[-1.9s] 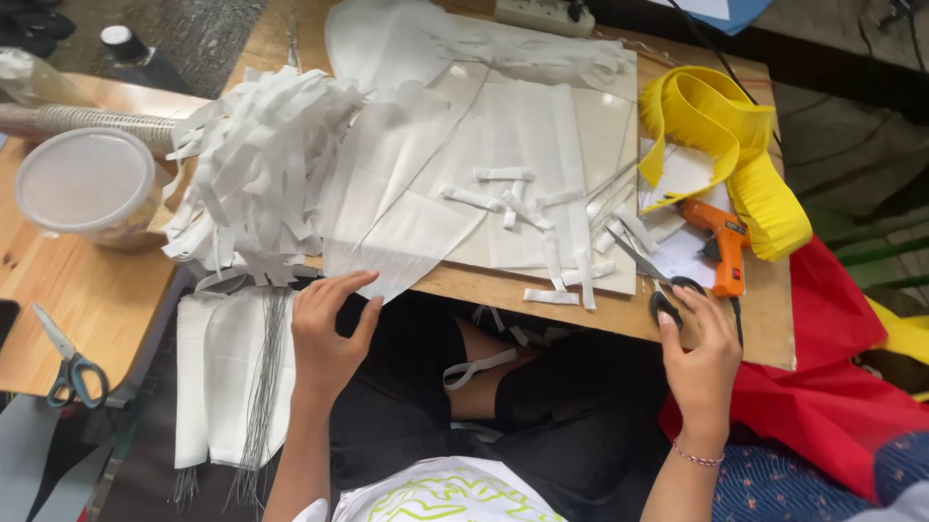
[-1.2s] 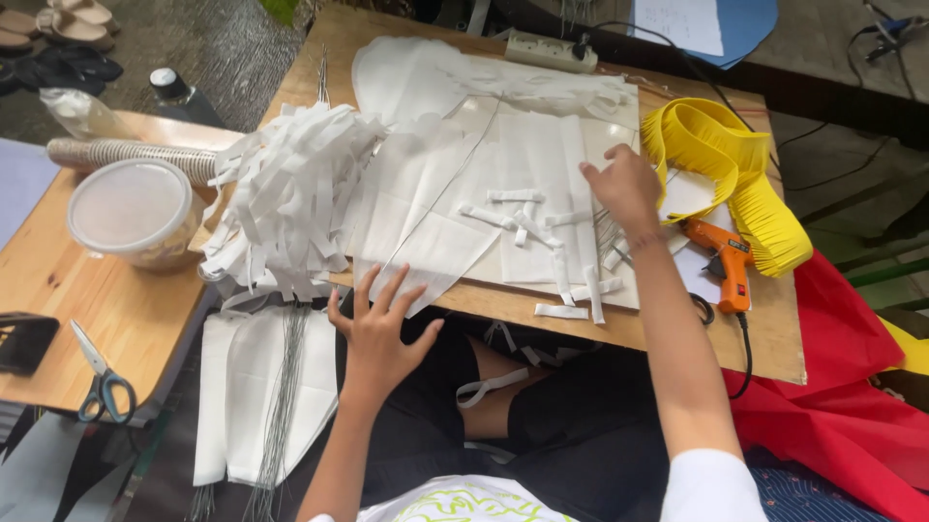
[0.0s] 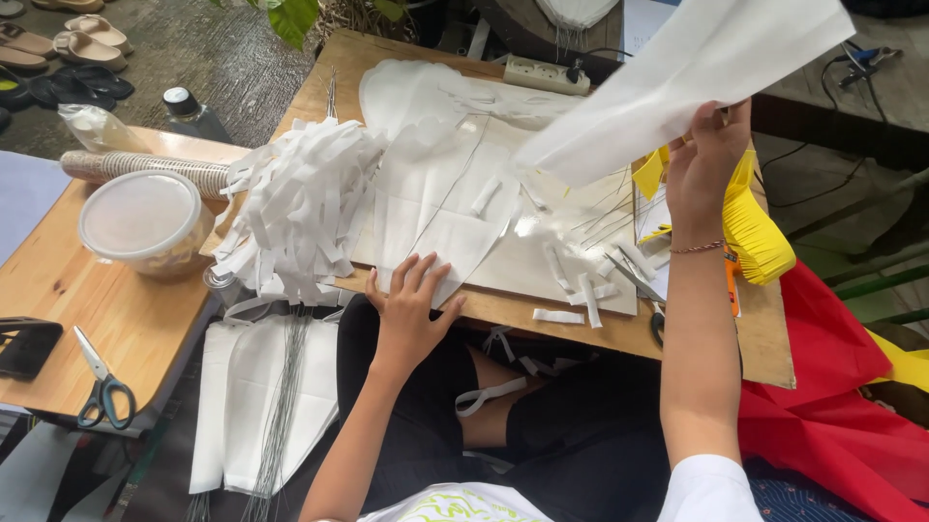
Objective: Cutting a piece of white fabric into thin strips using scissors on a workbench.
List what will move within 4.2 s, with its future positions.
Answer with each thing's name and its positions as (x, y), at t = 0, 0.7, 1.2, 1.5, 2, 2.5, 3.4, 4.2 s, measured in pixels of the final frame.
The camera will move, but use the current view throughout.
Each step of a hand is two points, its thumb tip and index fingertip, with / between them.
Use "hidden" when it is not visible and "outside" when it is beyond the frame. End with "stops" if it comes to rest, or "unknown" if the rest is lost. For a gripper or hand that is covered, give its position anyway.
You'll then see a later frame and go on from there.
rectangular white fabric sheet: (690, 80) (604, 180) (491, 229) (468, 238) (465, 236) (464, 231) (592, 251) (599, 223)
left hand: (462, 298)/(448, 271) (556, 229)/(536, 228) (420, 282)/(396, 269) (402, 281)/(363, 272) (401, 297)/(358, 292) (398, 296)/(356, 293) (592, 249)/(585, 237) (561, 259)/(556, 226)
right hand: (701, 99)/(719, 79) (623, 165)/(641, 141) (552, 168)/(581, 143) (522, 175)/(553, 146) (520, 179)/(554, 145) (514, 180)/(546, 146) (652, 220)/(691, 185) (563, 267)/(581, 234)

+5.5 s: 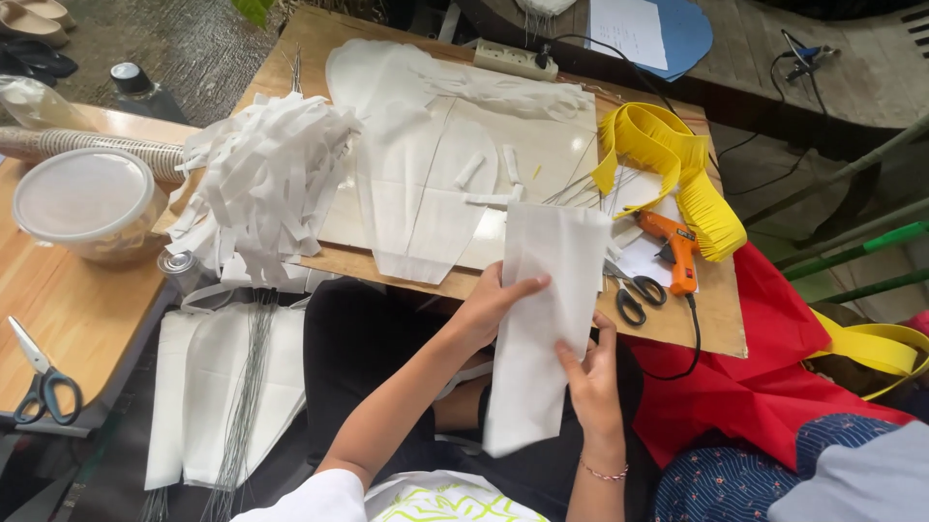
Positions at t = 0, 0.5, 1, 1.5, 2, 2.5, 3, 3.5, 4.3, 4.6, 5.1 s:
rectangular white fabric sheet: (543, 322) (529, 314) (509, 300) (535, 330) (534, 336) (556, 328) (585, 305) (536, 313) (538, 358) (549, 347) (549, 338)
left hand: (547, 278)/(542, 269) (529, 272)/(534, 269) (502, 251)/(513, 252) (538, 290)/(546, 286) (539, 295)/(549, 293) (535, 338)/(536, 327) (544, 364)/(517, 337) (493, 296)/(489, 293) (470, 281)/(486, 278) (479, 272)/(498, 252) (489, 281)/(487, 241)
right hand: (559, 341)/(582, 315) (546, 367)/(544, 334) (535, 383)/(525, 353) (562, 313)/(568, 311) (573, 308)/(574, 304) (603, 314)/(610, 300) (556, 319)/(602, 299) (555, 353)/(578, 323) (591, 354)/(604, 356) (616, 342)/(613, 347) (643, 352)/(645, 317)

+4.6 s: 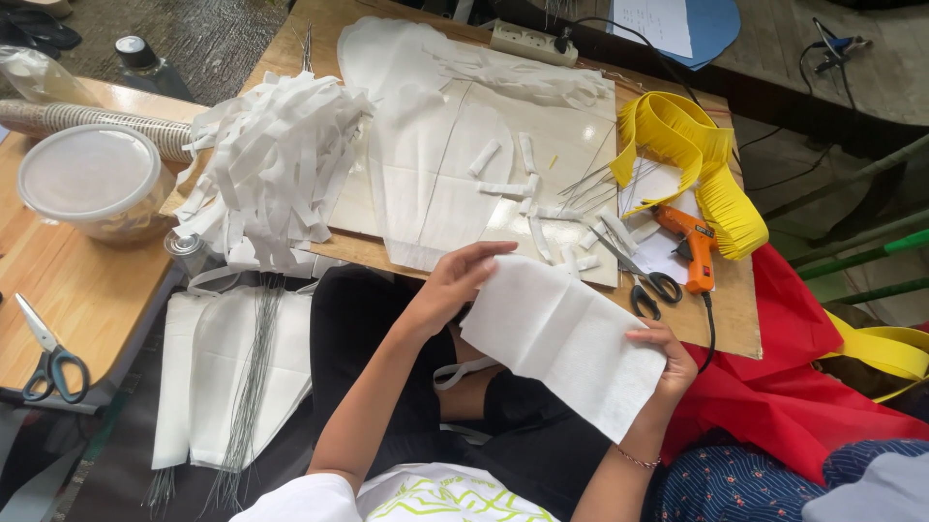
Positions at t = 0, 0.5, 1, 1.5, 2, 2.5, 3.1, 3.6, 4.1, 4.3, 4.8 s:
rectangular white fabric sheet: (563, 342) (564, 333) (568, 309) (584, 338) (567, 322) (570, 322) (554, 345) (562, 336) (571, 339) (561, 326) (554, 294)
left hand: (495, 263)/(514, 243) (505, 273)/(503, 231) (517, 278)/(516, 246) (517, 301)/(519, 291) (506, 275)/(507, 263) (508, 288)/(517, 275) (491, 287)/(503, 293) (480, 258)/(506, 255) (534, 338)/(565, 318) (529, 312)/(566, 261) (529, 254)/(548, 262)
right hand: (632, 338)/(628, 343) (662, 351)/(663, 314) (605, 338)/(623, 309) (631, 350)/(649, 334) (610, 354)/(625, 328) (614, 352)/(627, 327) (605, 383)/(611, 379) (619, 371)/(618, 372) (618, 383)/(636, 381) (610, 374)/(620, 371) (651, 387)/(679, 352)

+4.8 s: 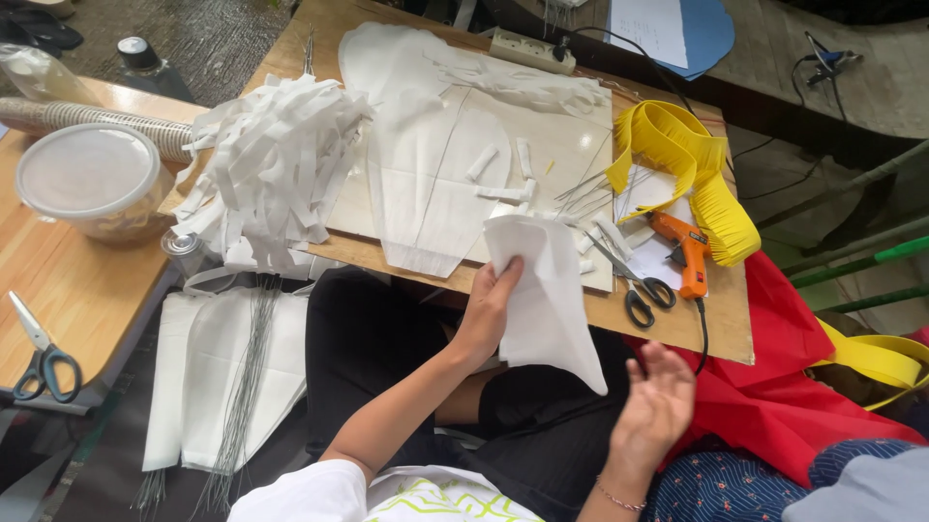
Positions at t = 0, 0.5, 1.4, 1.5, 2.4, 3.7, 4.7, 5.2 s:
rectangular white fabric sheet: (544, 297) (578, 341) (571, 311) (566, 308) (556, 291) (542, 348) (564, 330) (614, 300)
left hand: (520, 258)/(539, 266) (557, 293)/(565, 316) (538, 294)/(547, 292) (536, 287)/(543, 276) (532, 286)/(545, 249) (543, 318)/(572, 310) (559, 337)/(560, 322) (554, 363)/(548, 350)
right hand: (641, 391)/(668, 356) (635, 314)/(628, 313) (622, 305)/(687, 300) (619, 311)/(666, 302) (582, 335)/(599, 286) (597, 287)/(604, 285) (604, 289)/(614, 298) (667, 268)/(679, 281)

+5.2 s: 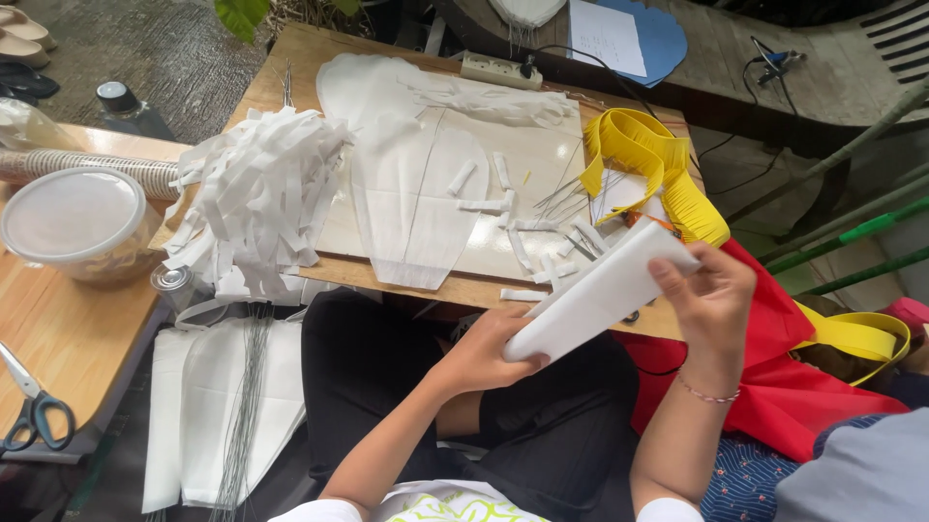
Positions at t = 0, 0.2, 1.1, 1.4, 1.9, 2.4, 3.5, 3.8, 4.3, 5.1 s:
rectangular white fabric sheet: (598, 293) (612, 283) (553, 285) (538, 282) (533, 271) (538, 268) (536, 328) (546, 347) (562, 331) (558, 325)
left hand: (547, 359)/(540, 347) (523, 331)/(519, 327) (475, 285)/(478, 281) (453, 278)/(458, 269) (451, 262)/(457, 270) (479, 273)/(476, 236) (555, 345)/(575, 242) (550, 344)/(561, 342) (538, 338)/(551, 322) (533, 344)/(563, 331)
right hand: (643, 258)/(655, 269) (687, 256)/(697, 265) (635, 275)/(650, 286) (626, 275)/(654, 295) (600, 269)/(603, 257) (612, 275)/(621, 255) (591, 319)/(581, 302) (609, 308)/(597, 293) (622, 280)/(614, 258) (588, 292)/(628, 255)

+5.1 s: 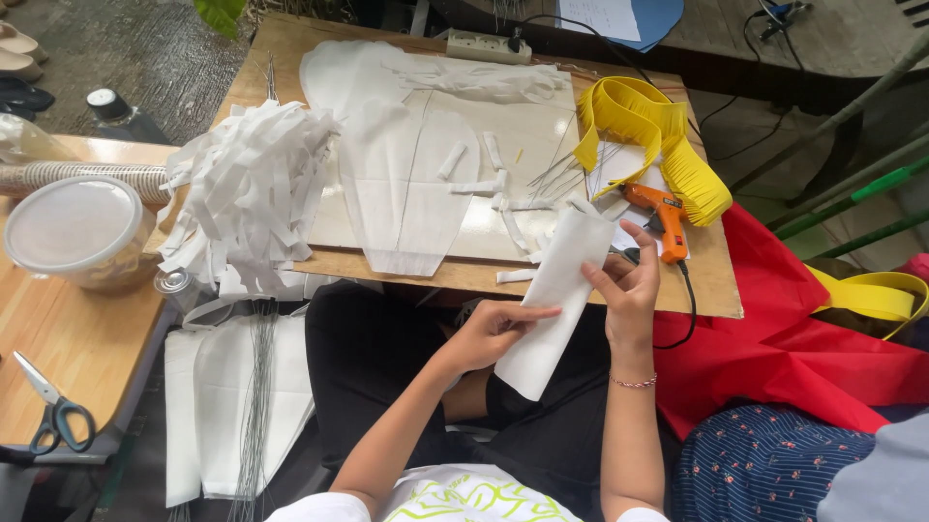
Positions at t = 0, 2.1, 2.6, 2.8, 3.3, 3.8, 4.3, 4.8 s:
rectangular white fabric sheet: (555, 302) (471, 252) (468, 257) (467, 254) (479, 244) (538, 235) (520, 223) (504, 234)
left hand: (530, 322)/(559, 307) (463, 277)/(477, 253) (461, 281)/(475, 255) (458, 279)/(472, 257) (463, 272)/(483, 246) (505, 242)/(506, 251) (470, 231)/(487, 224) (531, 329)/(535, 281)

